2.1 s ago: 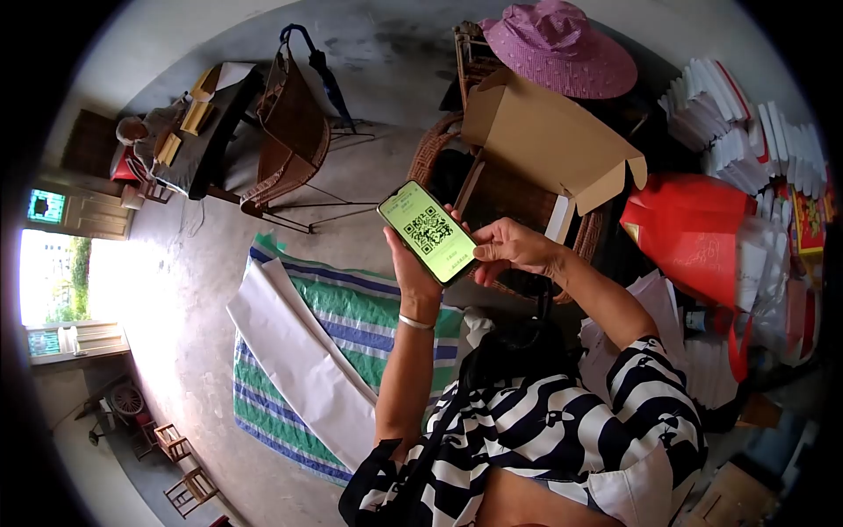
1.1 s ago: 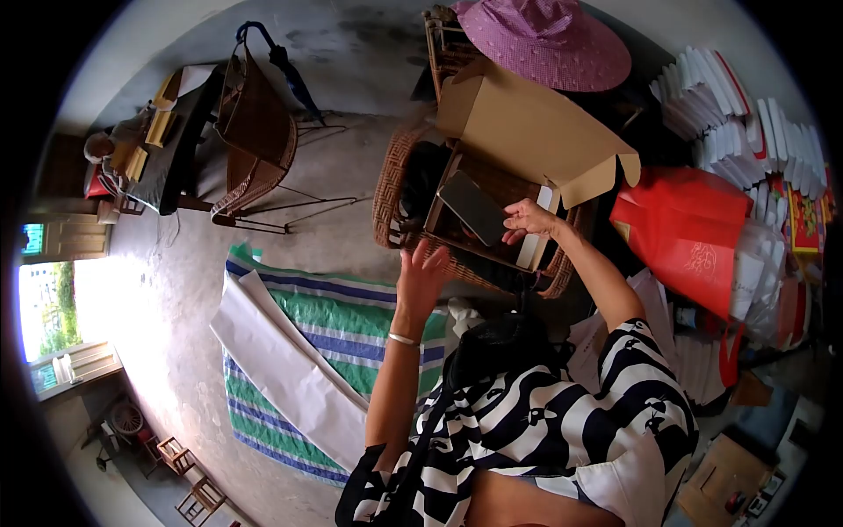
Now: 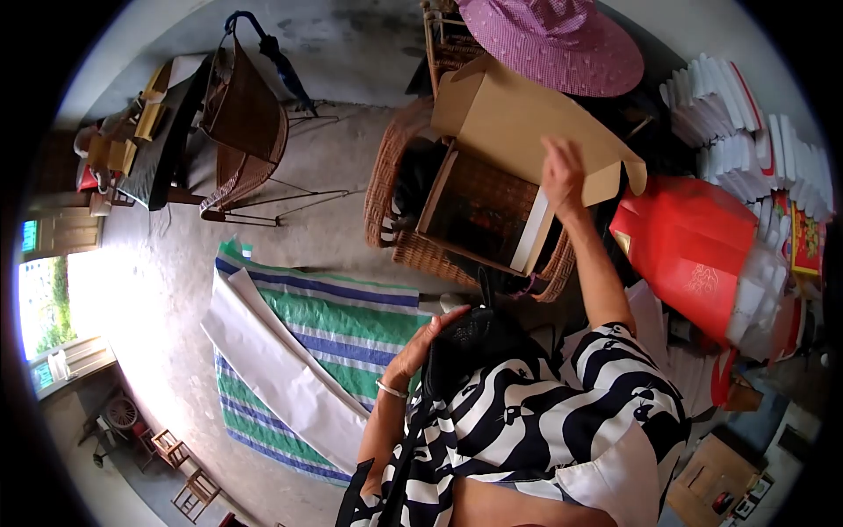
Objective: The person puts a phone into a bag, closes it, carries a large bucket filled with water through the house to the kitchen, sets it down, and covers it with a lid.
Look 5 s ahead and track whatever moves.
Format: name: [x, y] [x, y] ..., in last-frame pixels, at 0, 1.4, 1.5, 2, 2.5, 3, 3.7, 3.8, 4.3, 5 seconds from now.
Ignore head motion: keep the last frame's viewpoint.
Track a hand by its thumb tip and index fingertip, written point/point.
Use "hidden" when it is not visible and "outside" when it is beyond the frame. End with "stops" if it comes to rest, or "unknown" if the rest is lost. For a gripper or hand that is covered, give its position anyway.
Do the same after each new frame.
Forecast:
brown cardboard box: [511, 174] [475, 230] stops
small black zippered bag: [479, 345] outside outside outside outside outside outside outside outside outside
left hand: [435, 316]/[466, 311] [399, 494]/[428, 464] [403, 519]/[419, 479] outside outside [405, 524]/[401, 518] [406, 526]/[400, 507] [407, 526]/[401, 508] [410, 526]/[404, 510] [418, 512]/[415, 502]
right hand: [550, 154]/[547, 138] [451, 433]/[451, 424] [449, 471]/[447, 462] [425, 501]/[426, 497] [409, 519]/[407, 515] [396, 501]/[393, 503] [403, 498]/[400, 496] [406, 495]/[403, 494] [416, 500]/[415, 495] [424, 492]/[424, 488]

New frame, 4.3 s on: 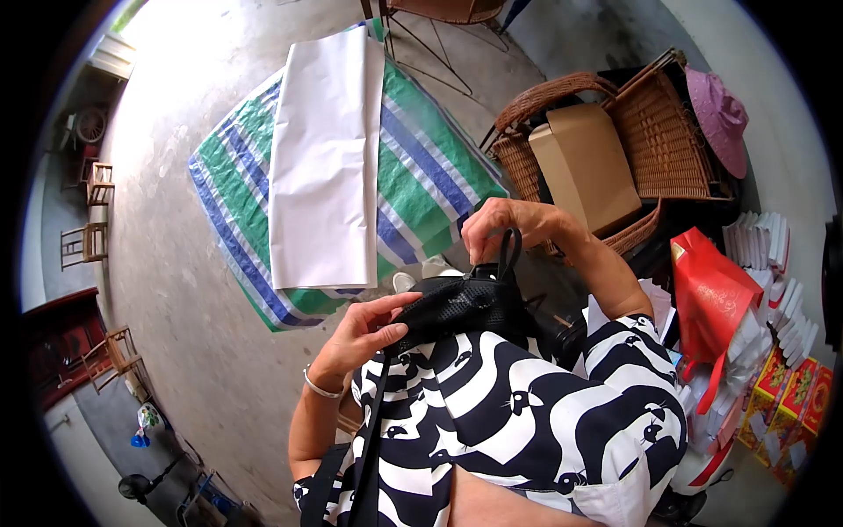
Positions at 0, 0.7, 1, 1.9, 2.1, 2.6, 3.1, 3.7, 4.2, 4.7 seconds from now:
small black zippered bag: [466, 307] [481, 310] [480, 309] [470, 292] [469, 292] [462, 293] [454, 296] [448, 304] [450, 297] [459, 294]
left hand: [408, 327]/[418, 296] [447, 304]/[447, 291] [439, 304]/[441, 296] [434, 283]/[440, 265] [435, 283]/[442, 264] [420, 287]/[428, 267] [410, 288]/[422, 270] [403, 295]/[422, 273] [409, 290]/[422, 263] [455, 286]/[472, 245]
right hand: [489, 265]/[484, 263] [498, 267]/[496, 265] [499, 268]/[494, 268] [525, 308]/[517, 300] [525, 307]/[518, 298] [512, 302]/[514, 291] [507, 309]/[512, 304] [515, 309]/[519, 306] [519, 308]/[522, 304] [522, 301]/[527, 297]

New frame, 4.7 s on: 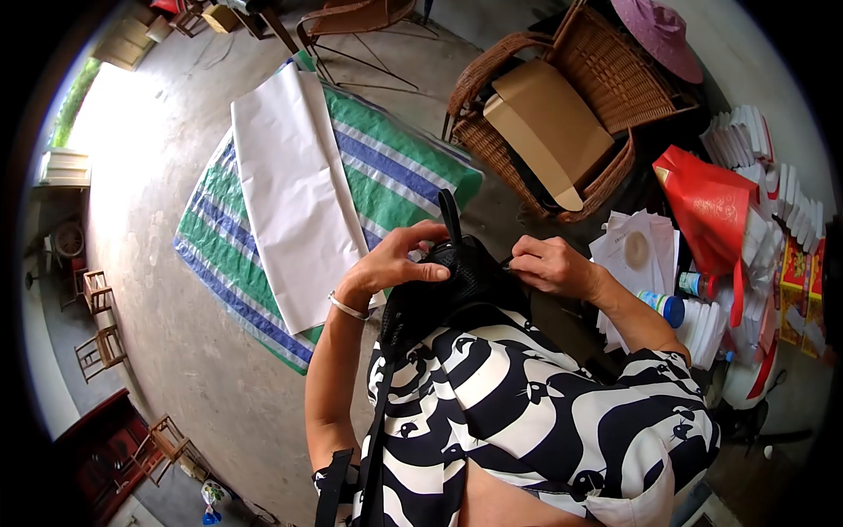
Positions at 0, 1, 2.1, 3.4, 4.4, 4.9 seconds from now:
small black zippered bag: [456, 286] [476, 292] [492, 304] [480, 299] stops
left hand: [448, 279]/[454, 236] [484, 295]/[476, 243] [496, 294]/[497, 263] [478, 311]/[468, 269] [466, 292]/[466, 281] [473, 286]/[470, 276]
right hand: [520, 272]/[522, 267] [538, 269]/[538, 265] [545, 270]/[551, 264] [501, 275]/[480, 247] [489, 260]/[479, 254] [498, 270]/[491, 265]

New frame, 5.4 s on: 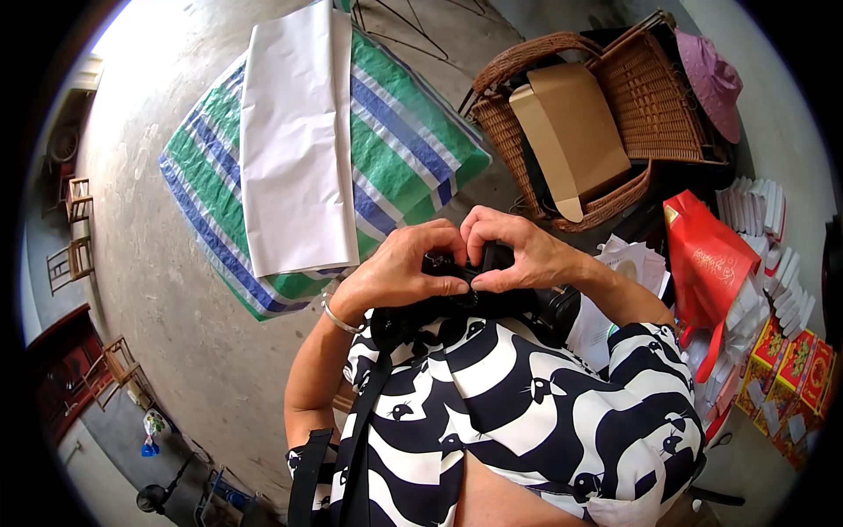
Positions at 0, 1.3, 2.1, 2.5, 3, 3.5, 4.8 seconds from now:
small black zippered bag: [461, 294] [471, 288] [465, 286] [461, 286] [467, 286] [466, 282] [470, 274]
left hand: [466, 292]/[458, 265] [473, 277]/[463, 253] [465, 275]/[457, 253] [459, 276]/[458, 244] [419, 280]/[416, 268] [413, 279]/[410, 268] unknown
right hand: [485, 285]/[485, 264] [492, 291]/[472, 223] [483, 294]/[468, 201] [496, 248]/[469, 199] [443, 251]/[430, 255] [442, 256]/[441, 251] [467, 228]/[466, 241]

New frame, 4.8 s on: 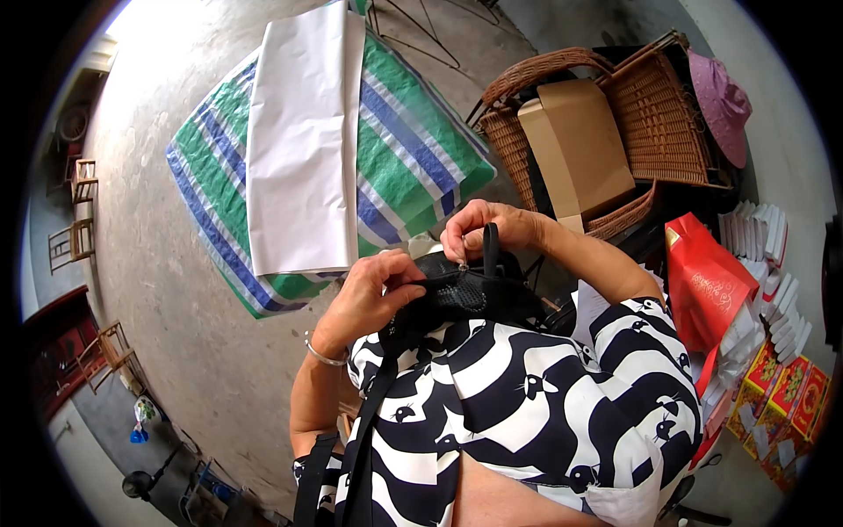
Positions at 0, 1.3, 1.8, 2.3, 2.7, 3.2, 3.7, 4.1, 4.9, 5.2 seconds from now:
small black zippered bag: [466, 292] [455, 270] [463, 290] [462, 300] [451, 303] [449, 297] [443, 296] [446, 299] [447, 296] [447, 292]
right hand: [467, 247]/[464, 259] [518, 270]/[505, 256] [513, 283]/[513, 276] [527, 276]/[530, 270] [520, 273]/[521, 268] [516, 278]/[516, 275] [517, 265]/[517, 260] [515, 265]/[511, 264] [509, 284]/[499, 267] [509, 288]/[507, 279]

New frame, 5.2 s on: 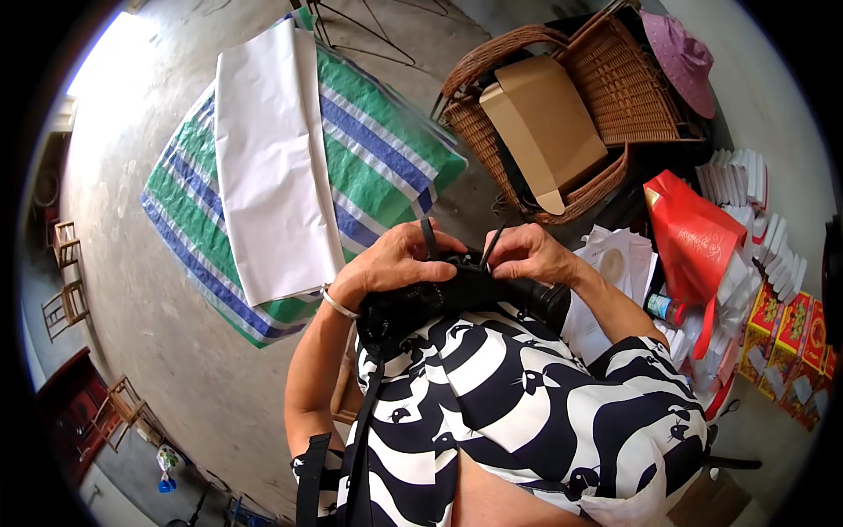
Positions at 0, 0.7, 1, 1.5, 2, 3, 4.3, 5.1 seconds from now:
small black zippered bag: [437, 292] [435, 286] [433, 279] [447, 275] [453, 274] [464, 269] [471, 272] [391, 321]
left hand: [450, 274]/[456, 255] [445, 263]/[452, 249] [445, 247]/[447, 228] [486, 234]/[481, 213] [489, 223]/[471, 222] [479, 219]/[463, 219] [469, 217]/[460, 218] [378, 275]/[372, 282]
right hand: [497, 278]/[493, 269] [484, 255]/[485, 251] [483, 247]/[482, 243] [485, 231]/[480, 229] [485, 234]/[480, 228] [515, 268]/[528, 260] [500, 257]/[522, 245] [438, 301]/[456, 283]

